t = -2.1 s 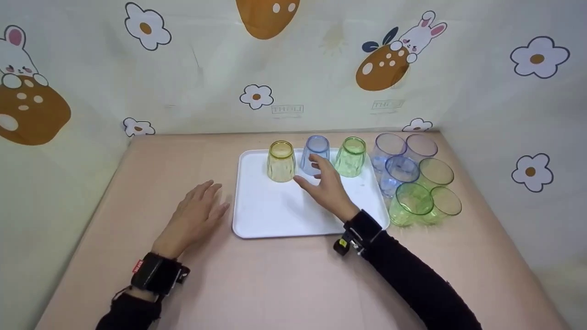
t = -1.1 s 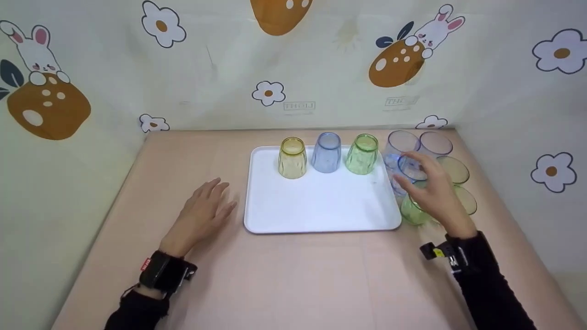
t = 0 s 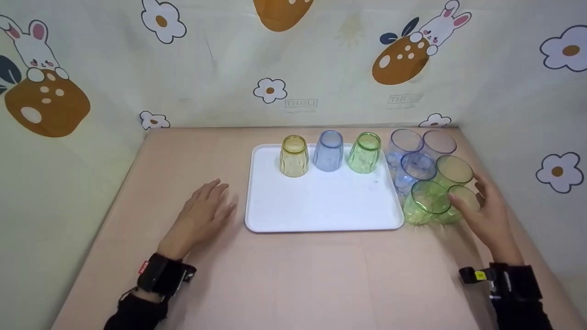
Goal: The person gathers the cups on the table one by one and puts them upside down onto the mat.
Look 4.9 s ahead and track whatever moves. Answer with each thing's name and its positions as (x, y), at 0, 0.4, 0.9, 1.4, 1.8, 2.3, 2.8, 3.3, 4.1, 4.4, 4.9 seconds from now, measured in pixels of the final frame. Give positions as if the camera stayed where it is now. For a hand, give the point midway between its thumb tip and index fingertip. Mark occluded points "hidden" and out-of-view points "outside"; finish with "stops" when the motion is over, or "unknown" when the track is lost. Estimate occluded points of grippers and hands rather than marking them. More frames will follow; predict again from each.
small green glass cup: (457, 204) (458, 204) (461, 204) (465, 204) (486, 198) (492, 184) (474, 178) (464, 170) (429, 165) (406, 169) (377, 174)
right hand: (459, 186) (461, 193) (455, 201) (461, 201) (482, 195) (495, 182) (481, 177) (476, 167) (437, 162) (414, 165) (384, 172)

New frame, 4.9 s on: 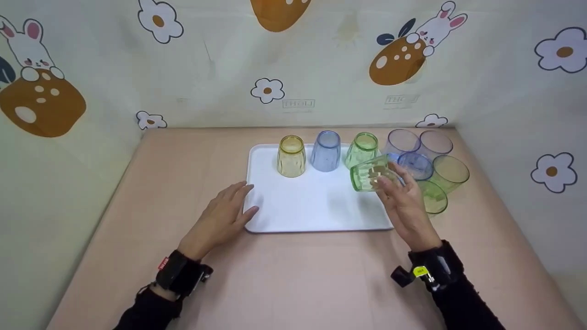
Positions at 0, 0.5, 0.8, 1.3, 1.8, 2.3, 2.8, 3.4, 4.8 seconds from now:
small green glass cup: (374, 174) (349, 179) (334, 181) (315, 177) (305, 181) (304, 183) (286, 180) (255, 154) (265, 157)
right hand: (381, 172) (357, 178) (341, 178) (321, 175) (314, 176) (311, 179) (326, 184) (350, 182) (349, 186)

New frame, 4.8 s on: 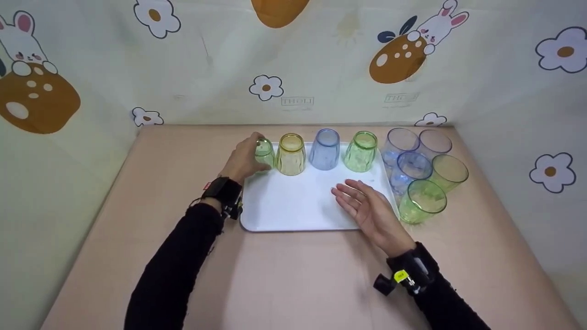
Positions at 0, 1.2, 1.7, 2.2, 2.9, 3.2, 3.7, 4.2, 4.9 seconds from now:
left hand: (264, 157) (248, 149) (239, 153) (233, 172) (232, 192) (234, 199) (236, 205) stops
right hand: (348, 185) (352, 185) (362, 182) (378, 181) (406, 185) (416, 192) (415, 198) stops

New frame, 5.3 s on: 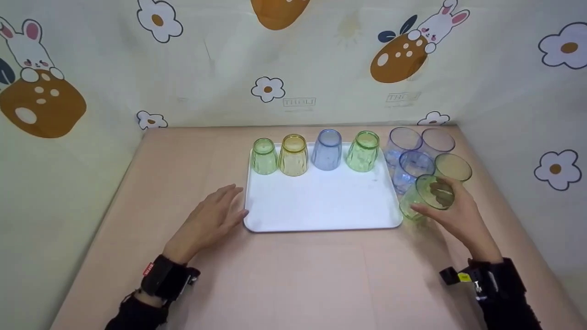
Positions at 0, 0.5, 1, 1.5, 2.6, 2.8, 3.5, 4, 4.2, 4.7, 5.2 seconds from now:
bright green glass cup: (426, 198) (418, 192) (406, 185) (398, 180) (355, 181) (346, 184) (325, 193) (318, 202) (318, 203) (310, 202) (287, 188)
left hand: (240, 203) (242, 197) (244, 196) (247, 195) (281, 189) (292, 188) (313, 195) (320, 206) (318, 208) (309, 207) (285, 190)
right hand: (423, 193) (420, 186) (416, 180) (412, 175) (366, 173) (359, 174) (336, 178) (324, 184) (324, 186) (330, 194) (338, 198)

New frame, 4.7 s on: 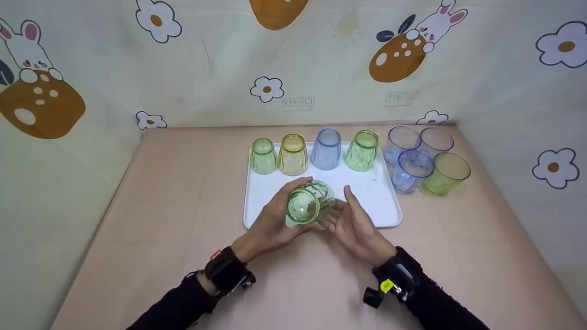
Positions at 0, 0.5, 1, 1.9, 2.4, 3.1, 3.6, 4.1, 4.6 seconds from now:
bright green glass cup: (310, 202) (287, 187) (259, 177) (259, 176) (263, 178) stops
left hand: (309, 207) (285, 190) (257, 175) (259, 171) (261, 173) (252, 166) (237, 171) (238, 176) (231, 182)
right hand: (329, 193) (338, 197) (344, 197) (342, 200) (341, 203) (349, 200) (375, 197) (407, 188) (450, 170)

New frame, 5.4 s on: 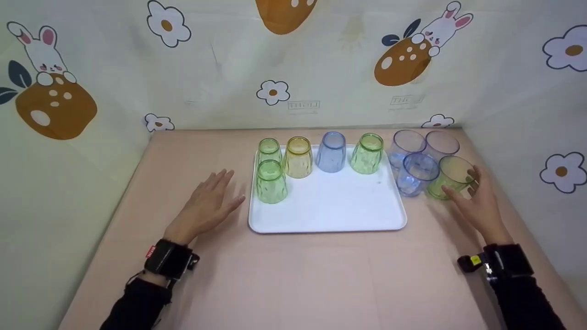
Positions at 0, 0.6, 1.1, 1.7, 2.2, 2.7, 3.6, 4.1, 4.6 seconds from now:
large green glass cup: (450, 177) (451, 178) (451, 178) (454, 180) (462, 175) (471, 164) (454, 158) (426, 163) (410, 167)
right hand: (458, 178) (454, 175) (454, 175) (458, 177) (464, 172) (474, 164) (464, 159) (437, 162) (422, 164)

